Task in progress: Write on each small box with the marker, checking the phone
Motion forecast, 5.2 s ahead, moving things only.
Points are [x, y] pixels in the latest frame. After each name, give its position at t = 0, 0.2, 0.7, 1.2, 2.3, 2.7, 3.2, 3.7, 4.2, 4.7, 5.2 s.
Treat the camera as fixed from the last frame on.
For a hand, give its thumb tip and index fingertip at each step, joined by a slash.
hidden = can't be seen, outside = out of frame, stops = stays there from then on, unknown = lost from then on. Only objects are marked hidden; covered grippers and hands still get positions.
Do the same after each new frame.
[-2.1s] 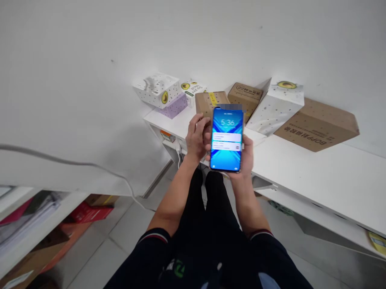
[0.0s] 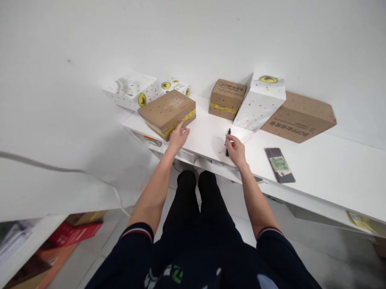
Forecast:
printed small cardboard box with yellow tape and label: [227, 99] [227, 99] [227, 99] [212, 115] [217, 111] [213, 116] [211, 131] [209, 133] [211, 140] [213, 139] [203, 136]
black marker: [228, 141] [228, 141] [228, 141] [229, 140] [239, 138] stops
left hand: [188, 130]/[184, 122] [197, 126]/[192, 115] [228, 102]/[226, 93] [204, 116]/[201, 116] [210, 123]/[212, 114] [206, 141]/[206, 130] [189, 132]/[185, 129] [193, 136]/[189, 130] [197, 159]/[190, 148] [188, 154]/[189, 150] [185, 149]/[183, 145]
right hand: [226, 140]/[224, 136] [239, 142]/[237, 141] [239, 143]/[237, 142] [226, 149]/[228, 140] [241, 147]/[241, 140] [241, 148]/[242, 141] [240, 147]/[241, 141] [230, 150]/[227, 144] [224, 159]/[226, 150] [233, 157]/[230, 150] [228, 154]/[224, 155]

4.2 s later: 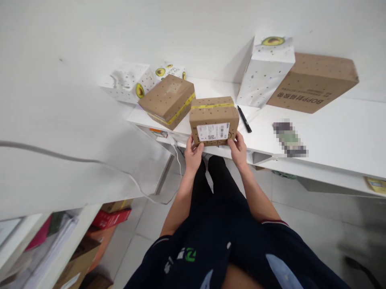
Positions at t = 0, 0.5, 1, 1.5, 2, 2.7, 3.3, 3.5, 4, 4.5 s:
printed small cardboard box with yellow tape and label: [214, 120] [216, 120] [206, 118] [212, 118] [213, 117] [211, 119] [211, 113] [212, 111] [206, 114] [202, 114]
black marker: [244, 119] [244, 119] [244, 119] [244, 119] [244, 119] [244, 119] [244, 119] [243, 116] [248, 128] [249, 104]
left hand: [203, 142]/[194, 133] [193, 139]/[194, 135] [189, 132]/[187, 129] [199, 126]/[190, 117] [192, 121]/[193, 117] [199, 140]/[196, 132] [204, 132]/[200, 119] [224, 133]/[221, 123] [209, 134]/[212, 121] [210, 129]/[208, 123]
right hand: [229, 139]/[231, 129] [238, 136]/[235, 129] [233, 134]/[229, 135] [237, 134]/[234, 136] [233, 125]/[228, 123] [223, 141]/[225, 131] [236, 134]/[233, 127] [241, 121]/[246, 114] [249, 124]/[245, 120] [247, 94]/[237, 98]

